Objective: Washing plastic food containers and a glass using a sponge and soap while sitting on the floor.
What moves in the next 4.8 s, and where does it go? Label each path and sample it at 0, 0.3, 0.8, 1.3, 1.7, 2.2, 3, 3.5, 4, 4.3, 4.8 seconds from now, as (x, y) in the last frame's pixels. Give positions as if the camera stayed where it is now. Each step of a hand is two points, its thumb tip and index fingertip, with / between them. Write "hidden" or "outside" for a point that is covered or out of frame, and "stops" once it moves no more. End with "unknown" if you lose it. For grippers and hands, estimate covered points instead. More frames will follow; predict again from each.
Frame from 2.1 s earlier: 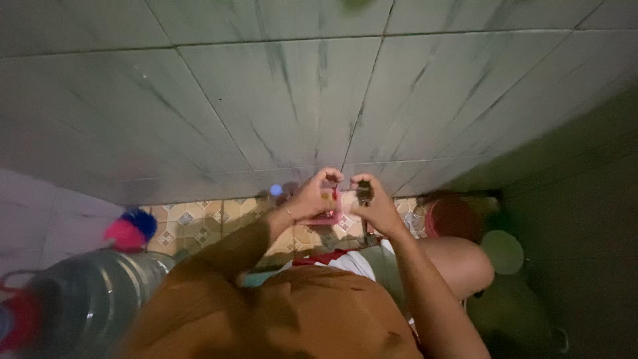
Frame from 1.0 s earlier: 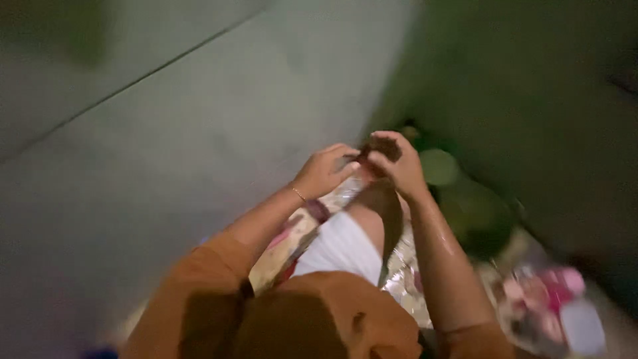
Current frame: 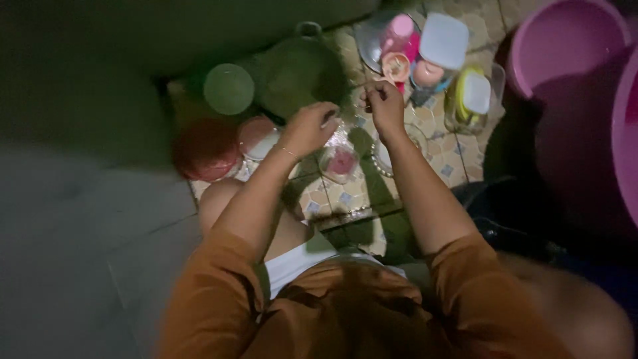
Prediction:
clear plastic food container: (340, 164) (340, 164) (340, 164) (353, 128) (351, 105) (365, 97) (355, 96) (343, 108) (342, 104) stops
pink sponge: (341, 163) (341, 163) (341, 163) (354, 107) (352, 94) (350, 101) (348, 102) (342, 115) (334, 112) (329, 110) (333, 99)
left hand: (338, 122)/(336, 109) (339, 115)/(339, 98) (345, 111)/(346, 92) (338, 95)/(320, 61) (340, 75)/(337, 62) (348, 75)/(347, 61) (339, 78)/(343, 69) (327, 80)/(328, 74) (322, 77)/(328, 74) stops
right hand: (370, 86)/(367, 90) (366, 125)/(367, 129) (346, 154)/(353, 149) (379, 104)/(378, 98) (383, 75)/(392, 55) (343, 92)/(342, 79) (349, 97)/(348, 69) (343, 120)/(341, 115) (324, 115)/(318, 94) (328, 122)/(325, 117) (330, 100)/(331, 80)

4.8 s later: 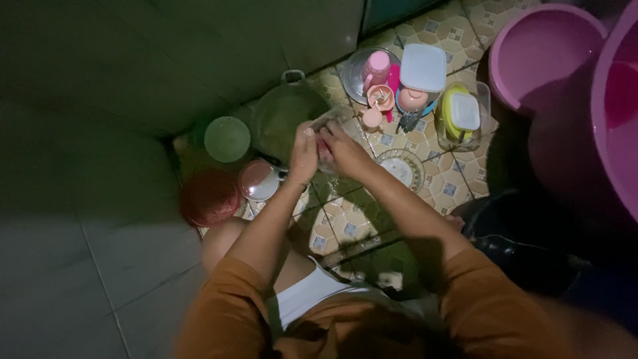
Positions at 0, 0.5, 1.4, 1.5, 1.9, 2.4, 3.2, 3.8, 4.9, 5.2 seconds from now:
clear plastic food container: (336, 137) (337, 136) (334, 142) (334, 144) (335, 141) (334, 144) (326, 139) (324, 143) (340, 168) (356, 172)
pink sponge: (325, 150) (325, 149) (327, 152) (326, 153) (333, 151) (333, 157) (322, 155) (326, 154) (340, 169) (365, 144)
left hand: (309, 129)/(314, 121) (310, 131)/(316, 123) (308, 133)/(310, 127) (311, 136)/(314, 128) (312, 135)/(311, 123) (309, 134)/(311, 125) (299, 133)/(304, 127) (299, 137)/(303, 133) (322, 136)/(323, 132) (346, 146)/(344, 156)
right hand: (322, 151)/(320, 132) (323, 152)/(320, 138) (328, 155)/(323, 140) (323, 154)/(322, 142) (328, 162)/(330, 162) (320, 168)/(326, 161) (323, 169)/(315, 162) (331, 173)/(327, 161) (337, 174)/(338, 168) (359, 153)/(357, 141)

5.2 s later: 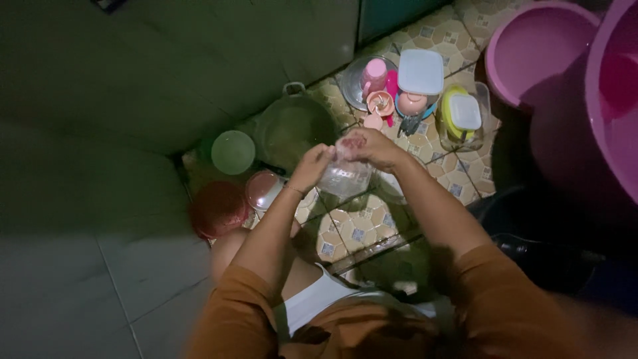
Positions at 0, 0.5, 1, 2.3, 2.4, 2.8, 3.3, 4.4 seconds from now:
clear plastic food container: (345, 174) (334, 151) (326, 151) (311, 141) (314, 142) (306, 139) (316, 136) (330, 155)
pink sponge: (350, 146) (410, 168) (404, 161) (308, 139) (310, 141) (300, 135) (302, 127) hidden
left hand: (333, 149)/(333, 159) (315, 140)/(320, 150) (316, 147)/(317, 140) (286, 131)/(306, 130) (285, 132)/(309, 136) (274, 128)/(304, 129) (302, 129)/(308, 120) (333, 164)/(339, 157)
right hand: (345, 154)/(342, 143) (406, 155)/(408, 163) (405, 154)/(404, 149) (305, 163)/(304, 140) (308, 164)/(303, 144) (305, 156)/(300, 139) (311, 132)/(306, 124) (329, 124)/(322, 128)

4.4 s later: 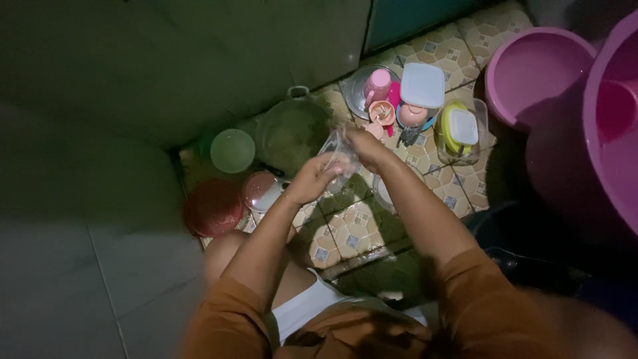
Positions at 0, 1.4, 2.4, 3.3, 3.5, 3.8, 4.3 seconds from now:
clear plastic food container: (339, 160) (335, 164) (325, 143) (324, 143) (338, 157) (342, 165) (330, 162)
pink sponge: hidden hidden (324, 128) (327, 137) (339, 146) (355, 158) hidden
left hand: (341, 169)/(348, 162) (342, 184)/(351, 171) (332, 166)/(341, 147) (331, 159)/(337, 145) (344, 176)/(349, 175) (343, 189)/(348, 181) (349, 190)/(350, 172)
right hand: (340, 127)/(332, 130) (349, 132)/(337, 139) (327, 133)/(328, 115) (331, 144)/(332, 127) (350, 130)/(341, 129) (360, 129)/(341, 145) (350, 140)/(341, 144)

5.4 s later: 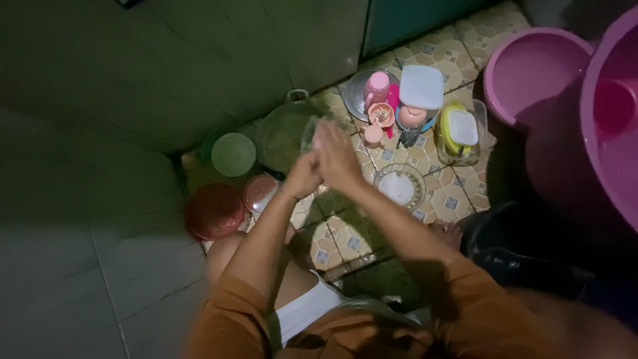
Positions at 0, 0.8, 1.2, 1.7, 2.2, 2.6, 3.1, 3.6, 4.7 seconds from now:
clear plastic food container: (317, 140) (328, 157) (317, 157) (309, 157) (304, 160) (290, 152) (293, 147) (307, 142) (310, 142)
pink sponge: (321, 137) (327, 139) (330, 140) (301, 143) (300, 143) (298, 142) (297, 147) (295, 150) (321, 140)
left hand: (329, 171)/(333, 161) (338, 180)/(344, 177) (336, 180)/(336, 177) (299, 144)/(310, 147) (285, 136)/(297, 144) (260, 132)/(273, 139) (258, 131)/(272, 138) (270, 125)/(285, 132) (282, 117)/(296, 129)
right hand: (318, 140)/(323, 120) (340, 130)/(332, 139) (330, 133)/(324, 133) (302, 147)/(299, 139) (314, 152)/(309, 121) (301, 158)/(294, 132) (299, 170)/(288, 143) (297, 170)/(286, 141) (319, 164)/(317, 130)

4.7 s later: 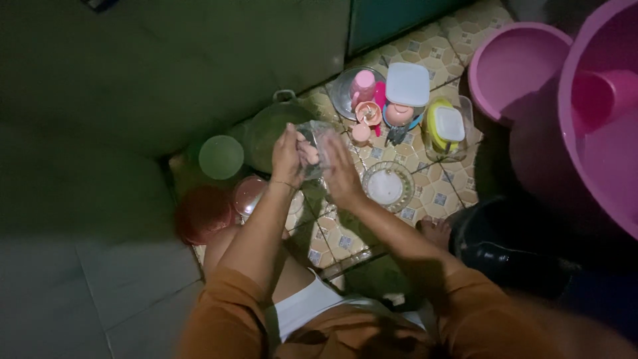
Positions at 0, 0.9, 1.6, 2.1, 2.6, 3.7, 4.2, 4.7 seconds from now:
clear plastic food container: (315, 150) (312, 148) (319, 150) (325, 151) (324, 138) (319, 151) (322, 149) (341, 147)
pink sponge: (327, 148) (313, 145) (321, 146) (325, 137) (351, 134) (323, 134) (346, 142) (357, 151)
left hand: (288, 125)/(302, 137) (294, 119)/(305, 132) (307, 129)/(316, 139) (320, 133)/(330, 135) (292, 119)/(303, 127) (305, 127)/(323, 135) (348, 177)/(349, 170) (343, 155)/(334, 128)
right hand: (325, 171)/(324, 138) (318, 150)/(321, 123) (323, 148)/(323, 123) (328, 144)/(326, 127) (349, 140)/(350, 118) (319, 151)/(309, 135) (346, 130)/(338, 125) (359, 142)/(361, 133)

